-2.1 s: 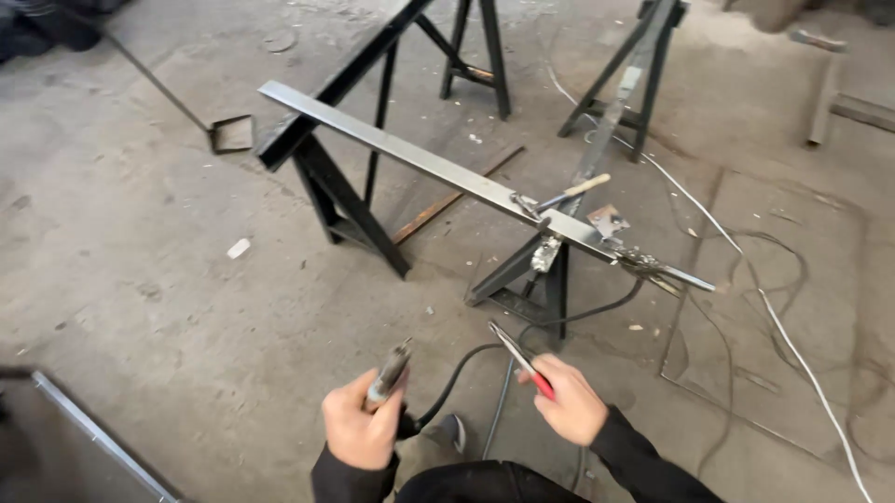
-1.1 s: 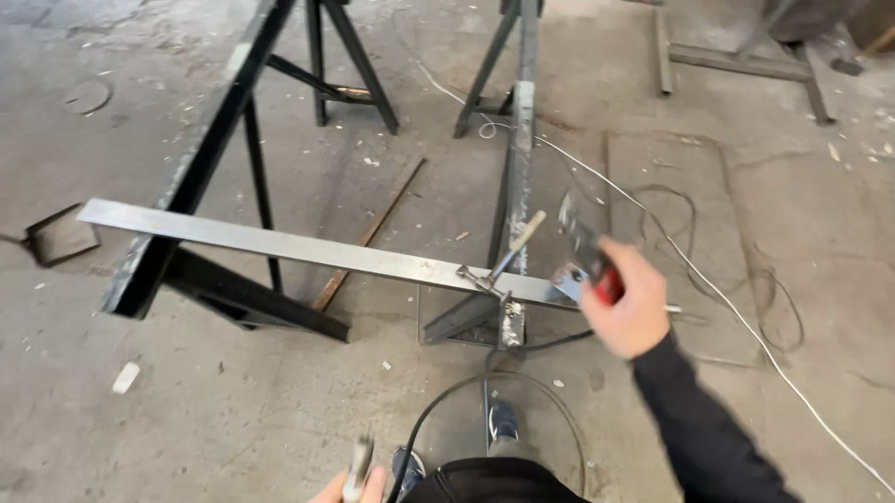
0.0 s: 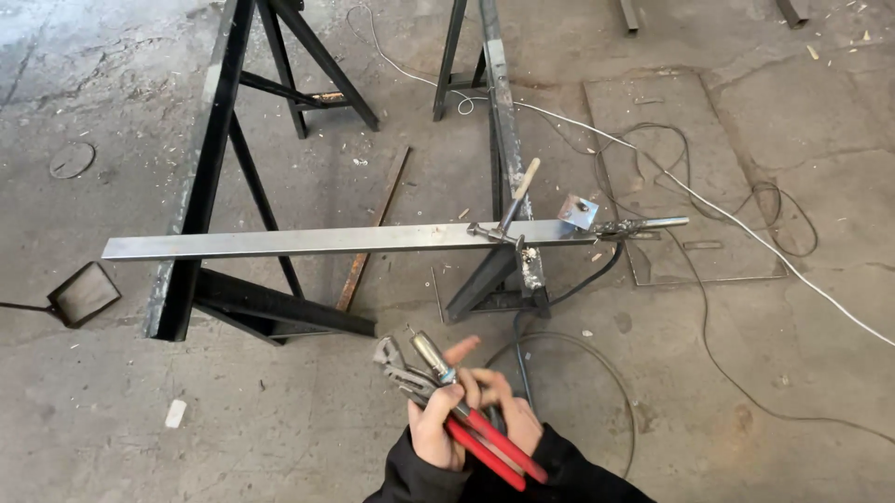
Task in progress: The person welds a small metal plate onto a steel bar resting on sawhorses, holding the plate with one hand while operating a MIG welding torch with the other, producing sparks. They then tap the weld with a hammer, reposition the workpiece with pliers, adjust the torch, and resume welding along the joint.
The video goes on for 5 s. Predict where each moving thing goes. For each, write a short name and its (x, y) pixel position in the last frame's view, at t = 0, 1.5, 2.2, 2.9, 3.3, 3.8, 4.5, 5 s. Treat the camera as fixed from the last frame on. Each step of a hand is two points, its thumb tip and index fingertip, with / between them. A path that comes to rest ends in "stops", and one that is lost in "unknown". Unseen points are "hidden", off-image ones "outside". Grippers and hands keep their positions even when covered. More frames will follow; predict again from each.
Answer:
MIG welding torch: (447, 377) (582, 297) (575, 309) (572, 313) (611, 332) (666, 378) (667, 409) (644, 372)
red-handled pliers: (445, 408) (388, 430) (389, 432) (384, 432) (380, 434) (455, 400) (497, 398) (482, 402)
left hand: (458, 389)/(471, 341) (400, 419)/(419, 412) (402, 419)/(423, 414) (397, 419)/(418, 412) (397, 421)/(415, 414) (474, 393)/(497, 389) (504, 420)/(519, 400) (482, 416)/(512, 412)
right hand: (471, 426)/(473, 374) (583, 305)/(584, 335) (568, 317)/(567, 338) (565, 320)/(562, 340) (618, 348)/(598, 366) (696, 419)/(629, 399) (686, 454)/(631, 403) (606, 400)/(611, 360)

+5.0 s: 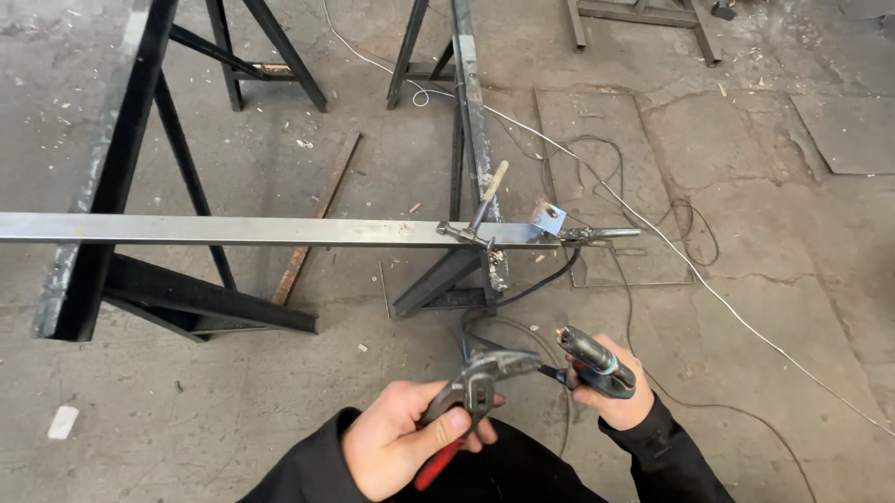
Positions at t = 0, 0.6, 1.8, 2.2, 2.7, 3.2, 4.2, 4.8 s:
MIG welding torch: (604, 369) (480, 311) outside outside outside outside outside outside
red-handled pliers: (464, 402) (508, 352) outside outside outside outside outside outside
left hand: (466, 417)/(493, 412) (516, 363)/(536, 366) outside outside outside outside outside outside
right hand: (570, 397)/(573, 358) (509, 368)/(504, 334) outside outside outside outside outside outside

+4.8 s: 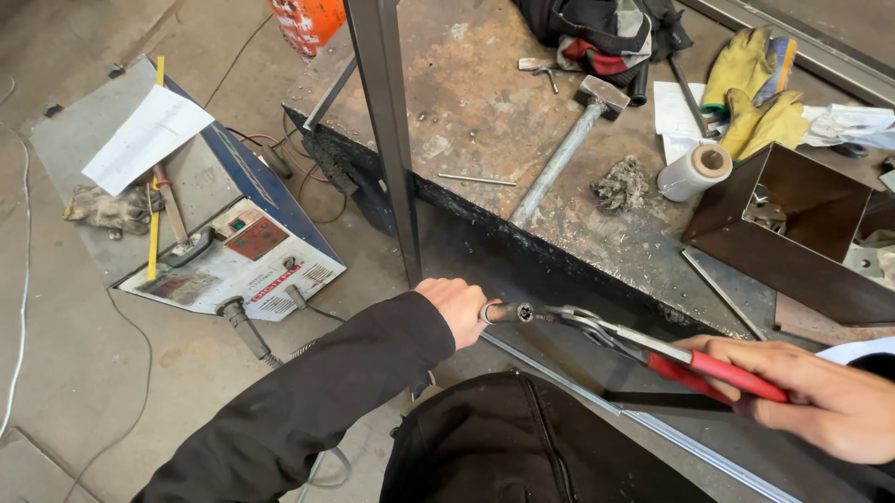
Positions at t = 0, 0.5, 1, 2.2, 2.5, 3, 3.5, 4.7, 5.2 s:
MIG welding torch: (495, 313) (500, 323) (502, 331) (510, 343) (509, 330) (516, 323) (523, 322) (532, 318) (536, 322)
red-handled pliers: (650, 349) (660, 334) (669, 322) (664, 327) (699, 328) (681, 346) (675, 336) (696, 340) (701, 342)
left hand: (494, 306)/(465, 317) (485, 332)/(467, 331) (499, 354)/(473, 346) (503, 364)/(483, 352) (511, 348)/(490, 337) (512, 335)/(488, 328) (502, 332)/(493, 329) (515, 329)/(502, 330) (513, 332)/(504, 331)
right hand: (764, 413)/(700, 358) (811, 374)/(693, 348) (801, 353)/(728, 306) (829, 349)/(697, 342) (893, 379)/(785, 386) (872, 405)/(718, 364) (849, 388)/(712, 358) (881, 422)/(733, 375) outside/(743, 381)

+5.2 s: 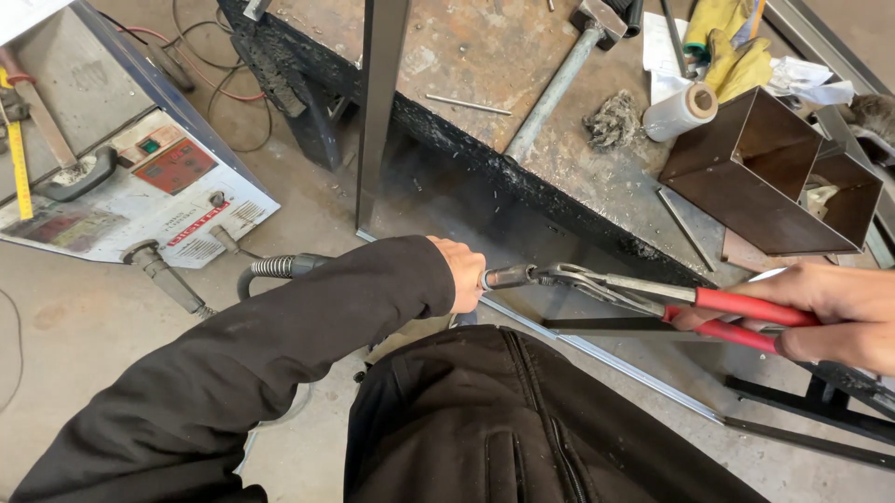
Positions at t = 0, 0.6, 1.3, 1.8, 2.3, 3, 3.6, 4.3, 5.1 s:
MIG welding torch: (492, 279) (494, 281) (490, 298) (487, 280) (489, 277) (491, 290) (497, 300) (501, 293) (500, 291)
red-handled pliers: (654, 296) (658, 299) (648, 331) (672, 323) (646, 329) (643, 309) (648, 307) (658, 319) (665, 325)
left hand: (470, 291)/(459, 290) (478, 295)/(459, 299) (481, 298)/(460, 294) (492, 261)/(464, 272) (493, 265)/(467, 270) (471, 292)/(458, 288) (479, 295)/(466, 294) (493, 276)/(470, 280) (497, 271)/(478, 276)
right hand: (816, 347)/(691, 330) (776, 337)/(703, 347) (774, 379)/(762, 403) (801, 402)/(723, 388) (756, 396)/(673, 369) (793, 343)/(698, 306) (796, 318)/(684, 301) (760, 325)/(754, 292) (769, 361)/(735, 315)

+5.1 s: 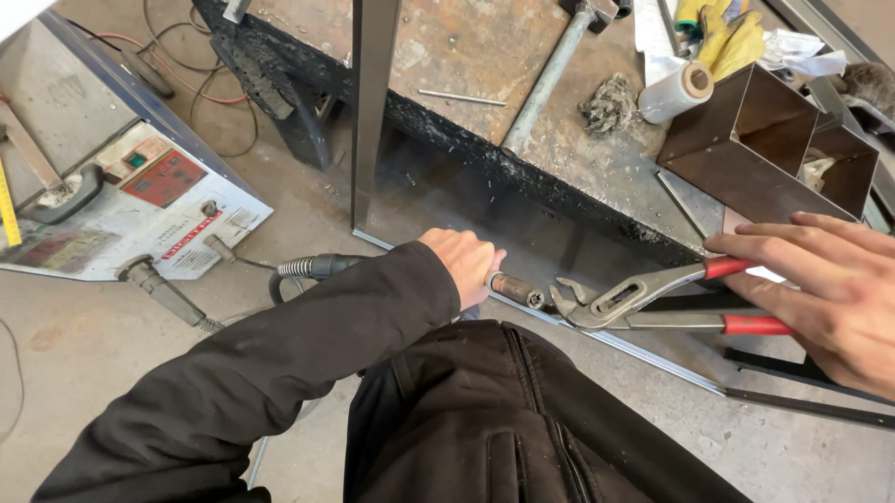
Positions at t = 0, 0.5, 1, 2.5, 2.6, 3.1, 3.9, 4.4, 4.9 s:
MIG welding torch: (498, 282) (498, 276) (499, 269) (494, 257) (494, 256) (492, 255) (491, 255) (482, 237) (485, 244)
red-handled pliers: (664, 299) (666, 313) (670, 314) (677, 320) (672, 322) (666, 320) (662, 323) (650, 331) (679, 313)
left hand: (493, 263)/(475, 270) (497, 239)/(465, 267) (498, 223)/(467, 254) (485, 207)/(458, 236) (484, 206)/(458, 234) (484, 206)/(457, 233) (484, 204)/(457, 231) (466, 187)/(444, 221) (474, 185)/(450, 222)
right hand: (771, 323)/(733, 281) (772, 343)/(731, 294) (789, 346)/(737, 294) (792, 351)/(745, 299) (788, 355)/(741, 306) (778, 350)/(732, 299) (768, 347)/(727, 301) (728, 352)/(745, 332) (789, 370)/(749, 303)

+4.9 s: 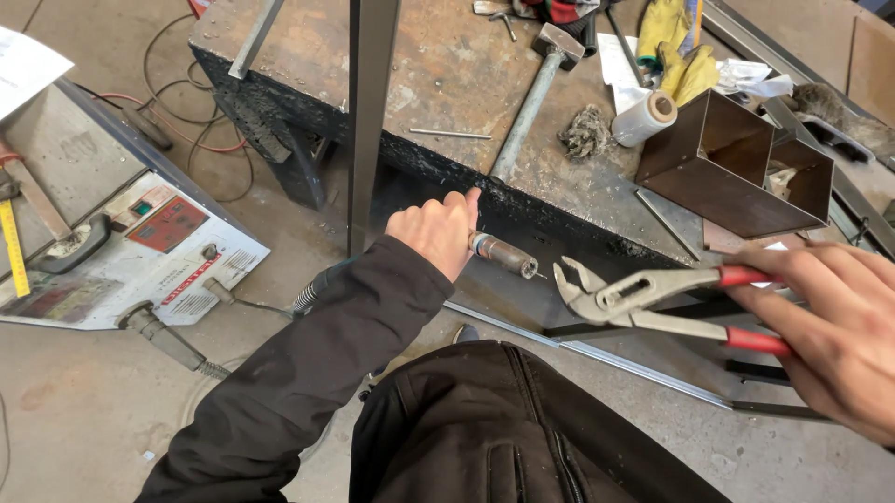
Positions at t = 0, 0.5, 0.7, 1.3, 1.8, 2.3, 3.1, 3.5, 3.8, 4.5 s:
MIG welding torch: (482, 245) (486, 244) (485, 244) (483, 246) (488, 265) (487, 286) (482, 288) (474, 285) (472, 293) (463, 331)
red-handled pliers: (671, 302) (657, 298) (656, 296) (662, 301) (654, 307) (647, 299) (591, 264) (599, 295) (584, 278) (554, 292)
left hand: (469, 190)/(448, 226) (475, 189)/(452, 223) (472, 190)/(449, 223) (471, 189)/(449, 224) (481, 211)/(455, 237) (486, 239)/(458, 258) (477, 256)/(450, 276) (468, 255)/(444, 276) (467, 268)/(445, 282) (474, 337)/(461, 337)
right hand: (782, 351)/(735, 286) (769, 332)/(716, 279) (762, 335)/(717, 280) (762, 344)/(720, 288) (763, 306)/(712, 283) (748, 270)/(695, 239) (702, 211)/(704, 203) (634, 303)/(693, 303) (620, 306)/(666, 301) (621, 300)/(632, 310)

